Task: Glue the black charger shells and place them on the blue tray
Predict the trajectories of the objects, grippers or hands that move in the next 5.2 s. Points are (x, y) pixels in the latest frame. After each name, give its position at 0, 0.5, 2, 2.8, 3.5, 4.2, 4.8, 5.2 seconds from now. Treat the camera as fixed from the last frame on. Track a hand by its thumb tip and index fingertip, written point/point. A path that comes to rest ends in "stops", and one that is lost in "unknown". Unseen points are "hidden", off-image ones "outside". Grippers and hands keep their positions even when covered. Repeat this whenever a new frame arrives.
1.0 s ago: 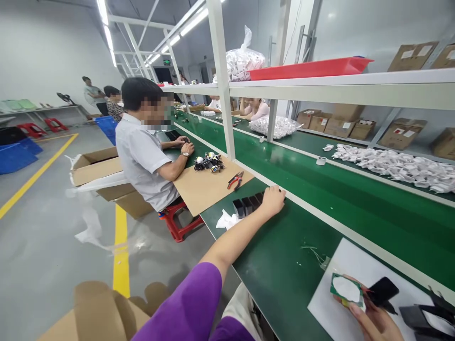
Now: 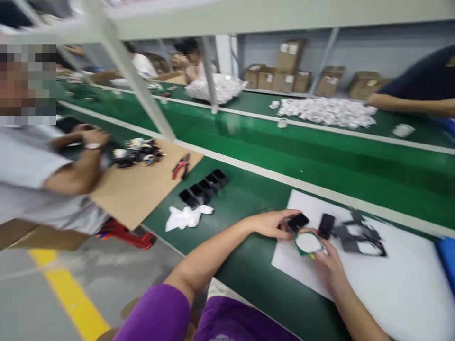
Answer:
green circuit board with black plug cap: (311, 241) (354, 248) (336, 252) (337, 252) (334, 251) (329, 246) (324, 236) (311, 230)
black charger shell: (297, 223) (313, 230) (313, 236) (314, 237) (314, 236) (311, 237) (315, 231) (316, 234)
left hand: (296, 243)/(304, 216) (314, 257)/(311, 220) (315, 259)/(322, 229) (315, 257)/(323, 230) (316, 258)/(325, 230) (308, 251)/(320, 228) (314, 252)/(322, 224) (314, 234)/(319, 221)
right hand: (318, 254)/(308, 239) (344, 263)/(350, 233) (322, 263)/(340, 239) (321, 265)/(345, 238) (321, 263)/(344, 238) (315, 259)/(330, 234) (314, 243)/(315, 226) (307, 245)/(316, 218)

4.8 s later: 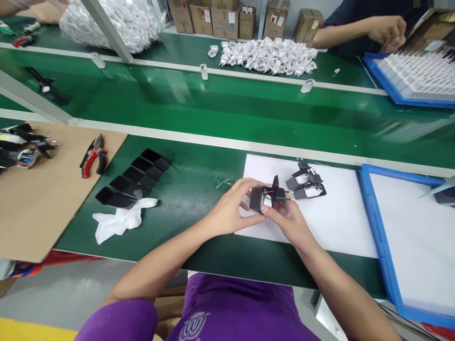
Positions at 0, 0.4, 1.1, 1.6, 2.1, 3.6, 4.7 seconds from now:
green circuit board with black plug cap: (270, 198) (259, 195) (262, 194) (256, 190) (257, 194) (248, 181) (256, 192)
black charger shell: (257, 199) (259, 200) (263, 198) (256, 194) (258, 199) (239, 197) (238, 209)
left hand: (263, 216)/(267, 186) (261, 199)/(266, 183) (264, 202)/(268, 178) (263, 198)/(265, 180) (262, 197)/(268, 180) (238, 176)/(261, 187) (243, 187)/(261, 206)
right hand: (262, 208)/(262, 190) (257, 212)/(263, 181) (259, 204)/(265, 180) (254, 209)/(262, 186) (252, 211)/(264, 189) (268, 216)/(259, 206) (263, 226)/(254, 214)

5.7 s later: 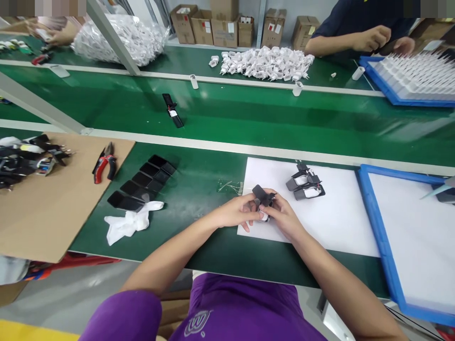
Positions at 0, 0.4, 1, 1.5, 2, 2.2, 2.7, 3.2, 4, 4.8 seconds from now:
green circuit board with black plug cap: (264, 204) (264, 204) (266, 205) (264, 205) (255, 185) (255, 186) (252, 187) (250, 188) (259, 205) (256, 192)
black charger shell: (263, 209) (263, 211) (264, 212) (263, 209) (247, 192) (247, 196) (237, 202) (230, 204) (257, 210) (255, 196)
black charger with open plug cap: (173, 112) (173, 112) (173, 112) (173, 112) (173, 112) (173, 112) (173, 112) (173, 112) (249, 119) (321, 231)
left hand: (266, 216)/(267, 206) (267, 215)/(266, 207) (268, 214)/(267, 205) (272, 226)/(268, 190) (236, 174)/(266, 185) (236, 175)/(266, 190) (230, 185)/(259, 194) (224, 184)/(254, 197) (266, 227)/(265, 194) (259, 208)/(257, 168)
right hand: (259, 205)/(258, 192) (260, 207)/(257, 194) (261, 207)/(256, 190) (278, 205)/(269, 179) (280, 184)/(269, 188) (278, 185)/(268, 192) (274, 188)/(268, 200) (270, 190)/(271, 204) (241, 122)/(245, 116) (354, 194)/(356, 183)

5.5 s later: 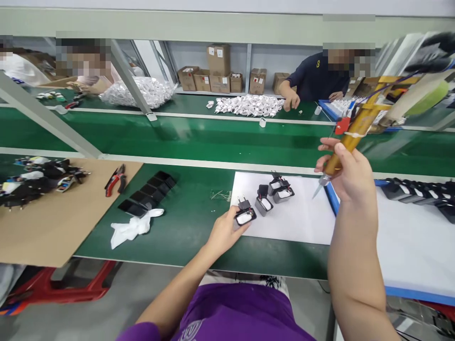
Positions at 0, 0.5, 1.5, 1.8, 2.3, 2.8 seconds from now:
green circuit board with black plug cap: (245, 215) (264, 217) (270, 216) (269, 215) (272, 218) (276, 217)
black charger shell: (245, 219) (261, 221) (265, 220) (264, 220) (271, 219) (276, 218)
gold glue dispenser: (353, 135) (341, 127) (340, 129) (341, 127) (341, 126) (334, 127)
left hand: (247, 222)/(243, 213) (265, 227)/(263, 212) (271, 227)/(268, 207) (269, 226)/(267, 207) (274, 226)/(268, 213) (280, 223)/(271, 208)
right hand: (338, 143)/(326, 142) (318, 130)/(292, 145) (307, 136)/(298, 157) (302, 141)/(294, 146) (303, 144)/(295, 137) (297, 141)/(292, 159)

